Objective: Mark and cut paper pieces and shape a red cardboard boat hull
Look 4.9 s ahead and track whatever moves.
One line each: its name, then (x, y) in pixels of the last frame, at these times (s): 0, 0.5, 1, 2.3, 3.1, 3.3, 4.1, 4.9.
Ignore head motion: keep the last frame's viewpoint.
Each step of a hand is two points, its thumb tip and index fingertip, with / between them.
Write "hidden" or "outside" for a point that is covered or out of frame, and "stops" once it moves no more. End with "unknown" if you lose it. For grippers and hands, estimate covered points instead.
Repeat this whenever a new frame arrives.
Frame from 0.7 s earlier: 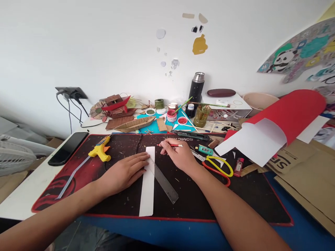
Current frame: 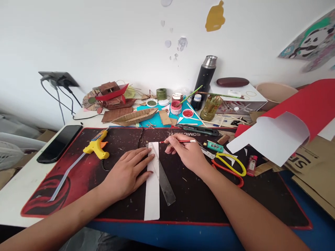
red pencil: (178, 142) (174, 142) (176, 141) (175, 142) (174, 142) (173, 143) (171, 143) (170, 144)
right hand: (168, 135)/(165, 144) (167, 134)/(162, 145) (168, 132)/(162, 144) (167, 133)/(162, 144) (166, 134)/(162, 144) (165, 135)/(161, 145) (164, 135)/(158, 143) (161, 137)/(156, 143)

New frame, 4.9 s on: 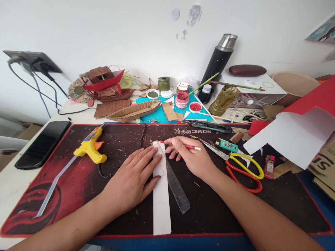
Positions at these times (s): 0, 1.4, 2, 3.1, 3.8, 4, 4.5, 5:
white and red paper strip: (161, 187) (161, 187) (160, 188) (174, 185) (172, 183) (172, 183) (172, 182) (167, 183)
metal ruler: (172, 179) (172, 180) (167, 194) (166, 196) (152, 180) (152, 178) (152, 170) (150, 167)
red pencil: (181, 145) (192, 146) (185, 150) (180, 155) stops
left hand: (158, 175)/(163, 156) (156, 174)/(161, 156) (157, 176)/(161, 167) (160, 184)/(165, 169) (149, 173)/(158, 158) (148, 170)/(157, 156) (149, 173)/(155, 158) (151, 174)/(157, 157)
right hand: (171, 138)/(163, 143) (182, 134)/(175, 149) (174, 145)/(167, 152) (168, 155)/(162, 155) stops

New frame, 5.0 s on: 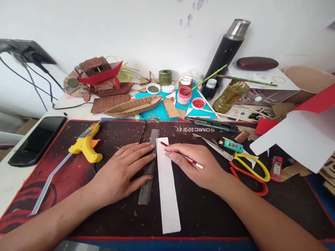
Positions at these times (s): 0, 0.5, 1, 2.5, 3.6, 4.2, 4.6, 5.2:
white and red paper strip: (167, 185) (179, 184) stops
metal ruler: (149, 167) (154, 172) (157, 170) (156, 165) stops
left hand: (150, 174)/(157, 156) (156, 178)/(163, 159) (156, 189)/(165, 161) (152, 180)/(162, 153) stops
right hand: (169, 155)/(162, 154) (168, 162)/(160, 160) (168, 162)/(161, 159) (168, 156)/(162, 156) stops

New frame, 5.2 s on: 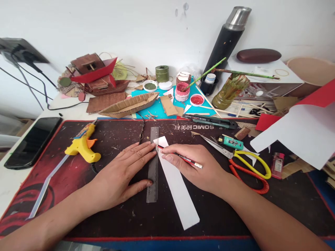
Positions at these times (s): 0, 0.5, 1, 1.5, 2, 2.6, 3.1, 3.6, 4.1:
metal ruler: (153, 164) (153, 164) (153, 165) (153, 165) (153, 165) (153, 165) (153, 165) (150, 170) (145, 176)
red pencil: (179, 156) (183, 152) (179, 151) (178, 151) (180, 159) (182, 164) (182, 165) (186, 160) (190, 149)
right hand: (165, 157)/(158, 156) (171, 148)/(165, 154) (168, 147)/(162, 150) (168, 147)/(161, 149) (167, 154)/(169, 167) (166, 158)/(171, 172) (167, 158)/(169, 171) (172, 154)/(167, 161) (175, 144)/(168, 143)

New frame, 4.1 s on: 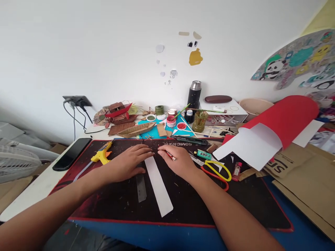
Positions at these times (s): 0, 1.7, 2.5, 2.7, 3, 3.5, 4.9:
white and red paper strip: (158, 184) (148, 139) (152, 140) (150, 139) (147, 139) (142, 138) (122, 127)
red pencil: (167, 153) (155, 160) stops
left hand: (145, 168)/(155, 156) (133, 130)/(132, 128) (132, 138)/(126, 140) (130, 135)/(125, 136) (129, 130)/(128, 129) (149, 141)/(150, 140) (132, 127)/(135, 130)
right hand: (160, 151)/(157, 152) (164, 141)/(165, 147) (170, 145)/(167, 138) (166, 144)/(165, 139) (163, 142)/(164, 151) (161, 144)/(162, 152) (213, 175)/(206, 169)

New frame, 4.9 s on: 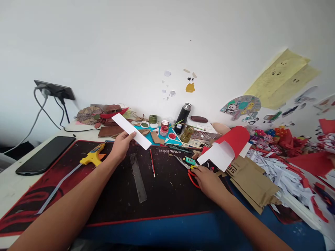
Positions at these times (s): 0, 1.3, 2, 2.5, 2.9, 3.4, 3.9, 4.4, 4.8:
white and red paper strip: (131, 131) (148, 142) (134, 129) (140, 112) (148, 125) (146, 124) (136, 121) (140, 120) (142, 122)
scissors with yellow and orange handles: (189, 169) (160, 158) (170, 147) (173, 150) (173, 149) (172, 145) (170, 151) (166, 153) (166, 153)
left hand: (139, 132)/(137, 135) (151, 142)/(153, 143) (141, 130)/(138, 131) (146, 114)/(142, 114) (153, 125)/(149, 128) (152, 125)/(148, 127) (143, 120)/(139, 124) (149, 123)/(145, 126) (151, 123)/(147, 127)
right hand: (197, 176)/(191, 172) (154, 155)/(155, 156) (172, 143)/(162, 152) (170, 140)/(160, 148) (172, 144)/(162, 151) (181, 139)/(159, 144) (164, 149)/(155, 149) (157, 154)/(152, 152) (158, 154)/(153, 152)

